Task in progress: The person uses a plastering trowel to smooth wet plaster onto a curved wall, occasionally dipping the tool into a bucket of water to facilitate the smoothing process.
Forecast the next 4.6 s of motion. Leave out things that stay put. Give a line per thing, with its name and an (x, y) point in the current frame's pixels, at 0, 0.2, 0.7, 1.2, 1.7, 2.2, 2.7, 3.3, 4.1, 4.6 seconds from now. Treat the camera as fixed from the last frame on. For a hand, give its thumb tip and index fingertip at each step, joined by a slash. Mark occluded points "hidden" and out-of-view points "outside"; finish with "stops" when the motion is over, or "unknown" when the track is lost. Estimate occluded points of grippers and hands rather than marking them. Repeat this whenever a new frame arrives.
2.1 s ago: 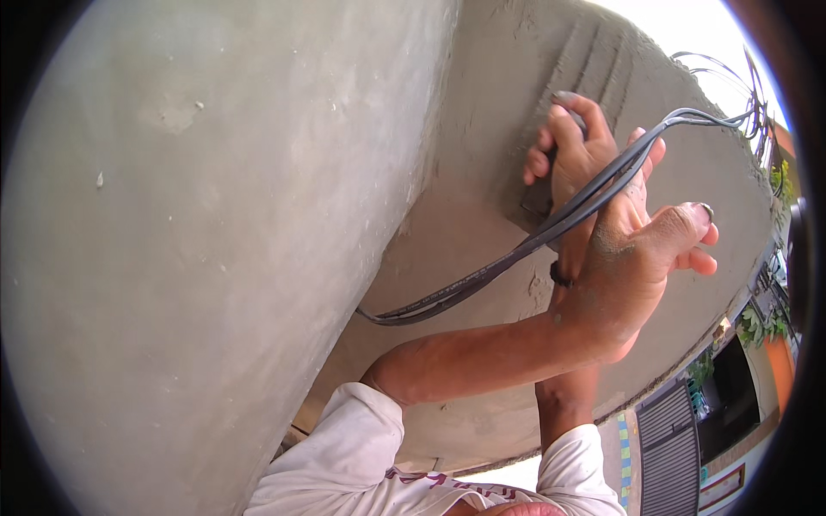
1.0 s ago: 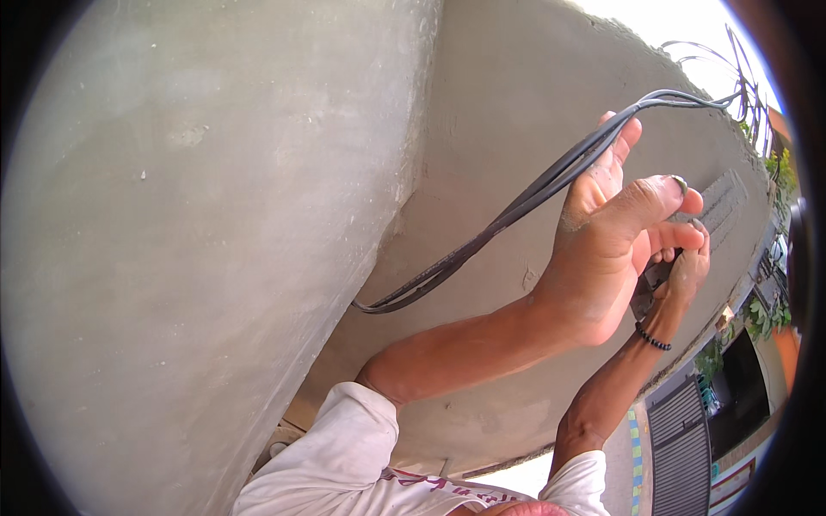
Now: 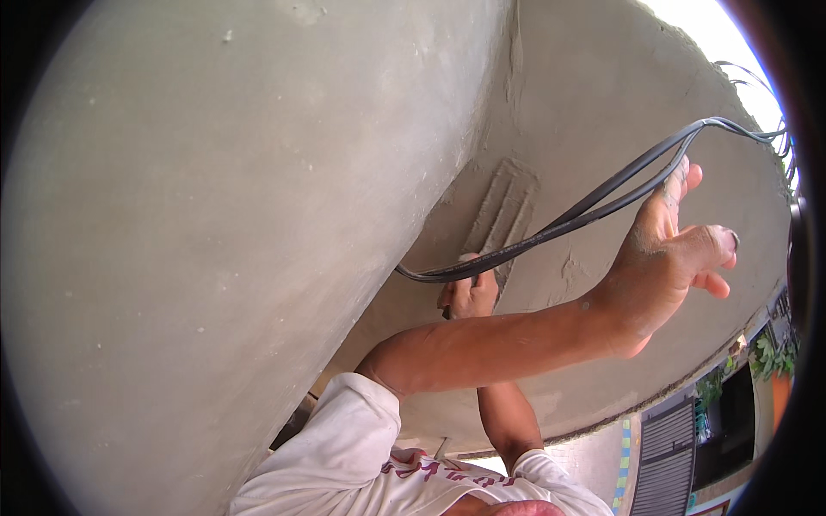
rectangular plastering trowel: (490, 239) (534, 142) (647, 224) (546, 65) (701, 285) (761, 317) (765, 285) (678, 307) (523, 323) (644, 210)
pair of black cables: (581, 217) (656, 129) stops
left hand: (722, 234)/(683, 165) (725, 287)/(688, 196) (627, 416)/(645, 260) (578, 445)/(641, 341) (574, 441)/(629, 357) (570, 425)/(613, 378) (540, 391)/(563, 353) (552, 416)/(580, 387) (471, 375)/(486, 356) (396, 388)/(414, 365)
right hand: (461, 258)/(459, 257) (498, 164)/(496, 165) (643, 223)/(644, 218) (528, 52)/(529, 53) (706, 287)/(704, 284) (750, 326)/(761, 325) (768, 289)/(771, 278) (676, 336)/(686, 321) (522, 341)/(531, 327) (655, 219)/(663, 207)

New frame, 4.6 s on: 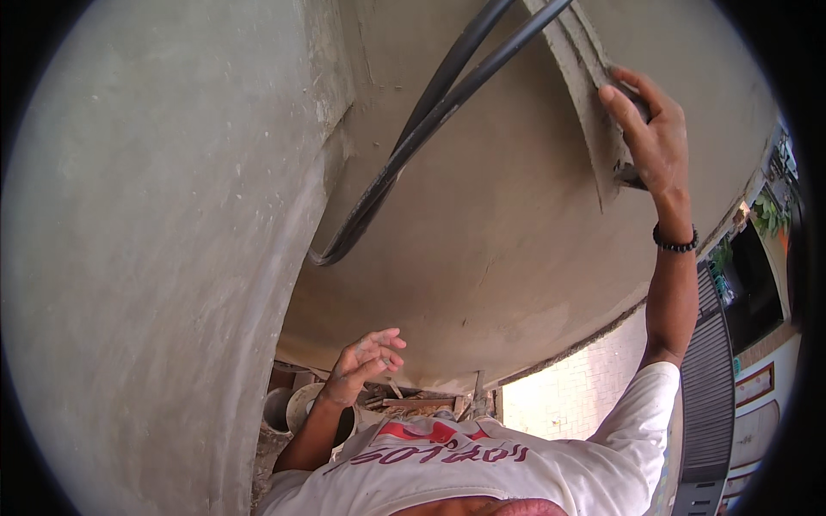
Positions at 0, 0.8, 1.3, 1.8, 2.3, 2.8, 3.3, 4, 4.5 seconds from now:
rectangular plastering trowel: (589, 84) (563, 147) (582, 224) (598, 312) (580, 285) (634, 291) (630, 301) (640, 270) (576, 271)
left hand: (383, 363)/(395, 333) (380, 362)/(391, 335) (382, 365)/(395, 340) (435, 373)/(447, 352) (451, 375)/(463, 359) (441, 386)/(455, 370) (448, 391)/(463, 374) (443, 385)/(458, 369) (459, 393)/(476, 377)
right hand: (605, 91)/(613, 75) (589, 177)/(594, 156) (595, 244)/(603, 226) (601, 321)/(599, 314) (576, 300)/(584, 297) (634, 299)/(636, 300) (627, 315)/(626, 312) (636, 284)/(638, 280) (580, 294)/(585, 285)

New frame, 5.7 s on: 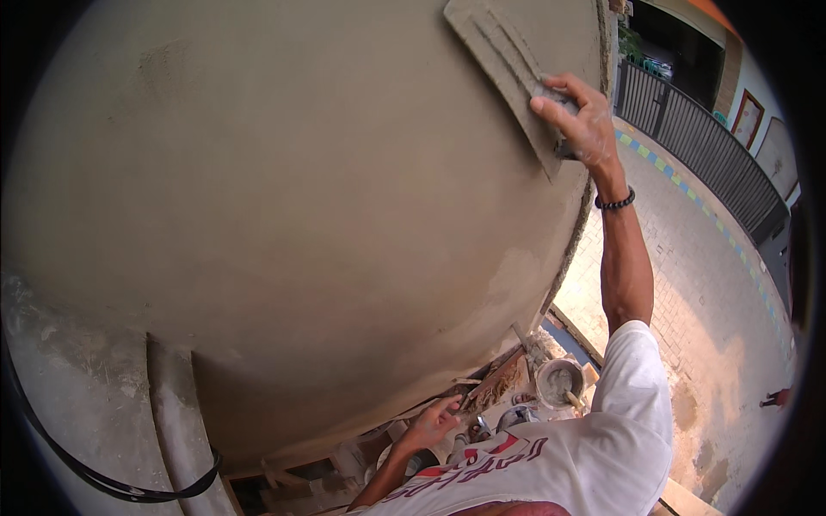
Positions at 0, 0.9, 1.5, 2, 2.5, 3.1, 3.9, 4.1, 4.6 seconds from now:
rectangular plastering trowel: (514, 77) (472, 50) outside outside (338, 286) (143, 248) (72, 303) (37, 289) (180, 316)
pair of black cables: hidden hidden hidden hidden (69, 414) (138, 433) (134, 373) (148, 370) (148, 370)
left hand: (457, 419)/(459, 397) (464, 408)/(463, 386) (455, 408)/(451, 386) (403, 424)/(399, 380) (207, 498)/(132, 403) outside/(104, 419) outside/(120, 435) outside/(154, 495) outside
right hand: (536, 104)/(545, 84) (506, 71)/(519, 56) outside outside (354, 275)/(345, 251) (173, 238)/(158, 228) (71, 325)/(67, 245) (23, 318)/(18, 244) (203, 341)/(181, 305)

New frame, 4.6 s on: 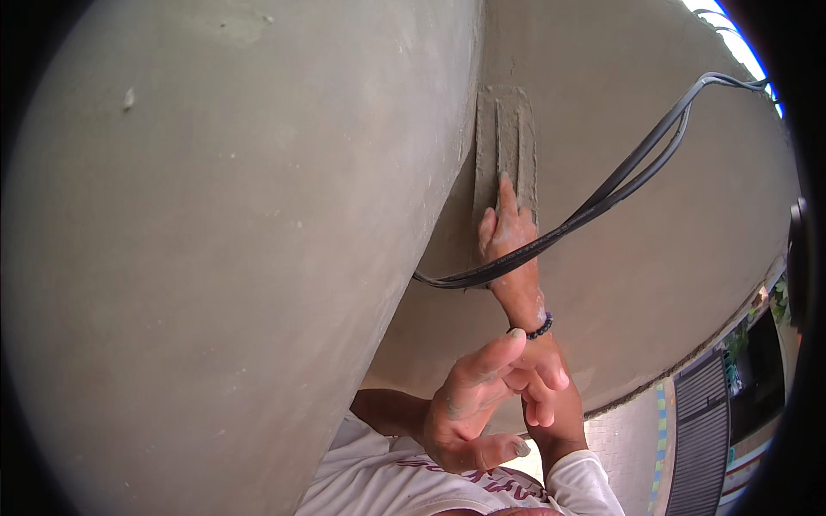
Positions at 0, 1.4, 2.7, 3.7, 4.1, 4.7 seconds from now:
rectangular plastering trowel: (506, 183) (545, 202) (684, 158) (685, 89) (607, 235) (601, 227)
pair of black cables: (587, 212) (587, 212) (587, 212) (587, 212) (587, 212) (550, 139)
left hand: (520, 449)/(518, 323) (495, 448)/(507, 365) (496, 447)/(523, 387) (482, 426)/(502, 383) (504, 418)/(526, 381) (595, 279)/(559, 167)
right hand: (498, 213)/(514, 180) (523, 246)/(528, 220) (689, 150)/(697, 129) (703, 111)/(708, 90) (635, 239)/(641, 218) (619, 243)/(627, 224)

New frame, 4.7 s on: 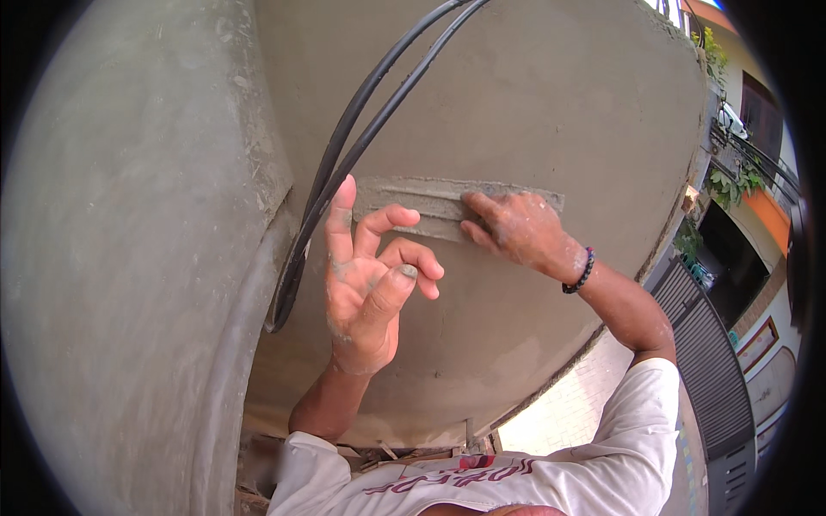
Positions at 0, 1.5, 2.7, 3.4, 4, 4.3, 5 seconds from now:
rectangular plastering trowel: (454, 210) (432, 168) (665, 126) (633, 113) (683, 211) (684, 134) (699, 104)
pair of black cables: (338, 161) (374, 130) (389, 69) (417, 62) (398, 51) (405, 56) (391, 58)
left hand: (406, 277)/(351, 184) (438, 236)/(372, 81) (453, 235)/(403, 82) (456, 257)/(390, 83) (454, 252)/(396, 82) (472, 269)/(406, 86) (480, 246)/(387, 75)
right hand: (477, 218)/(483, 196) (450, 166)/(464, 153) (671, 127)/(670, 128) (647, 120)/(661, 113) (686, 204)/(687, 209) (685, 134)/(685, 135) (697, 89)/(690, 93)

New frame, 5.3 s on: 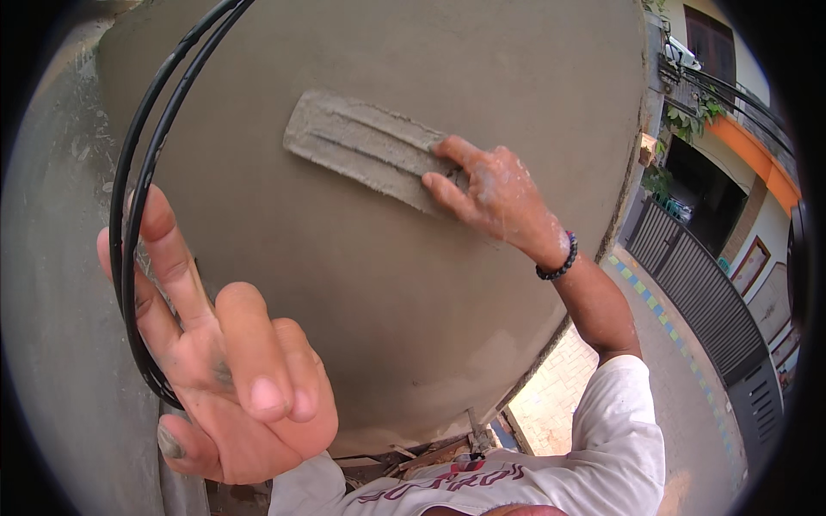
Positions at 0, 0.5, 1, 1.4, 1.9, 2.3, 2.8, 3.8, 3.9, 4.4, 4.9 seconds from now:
rectangular plastering trowel: (390, 155) (480, 35) (638, 33) (428, 287) (518, 25) (398, 228) (465, 25) (200, 105) (222, 166) (332, 86) (417, 324)
pair of black cables: (132, 187) (148, 189) (166, 186) (152, 202) (159, 196) (166, 208) (194, 208) (137, 344) (145, 353) (166, 277) (87, 320)
left hand: (182, 466)/(133, 214) (149, 472)/(126, 208) (120, 475)/(120, 205) (149, 454)/(145, 203) (139, 456)/(122, 217) (133, 467)/(121, 208) (175, 466)/(102, 228) (141, 470)/(112, 203) (134, 466)/(113, 207) (127, 372)/(140, 188) (319, 389)/(299, 329)
right hand: (439, 175)/(450, 155) (474, 26)/(494, 29) (612, 2)/(609, 9) (458, 274)/(466, 251) (528, 1)/(531, 6) (456, 225)/(463, 196) (470, 7)/(486, 6) (221, 103)/(246, 73) (250, 189)/(269, 158) (368, 41)/(375, 18) (427, 340)/(426, 328)

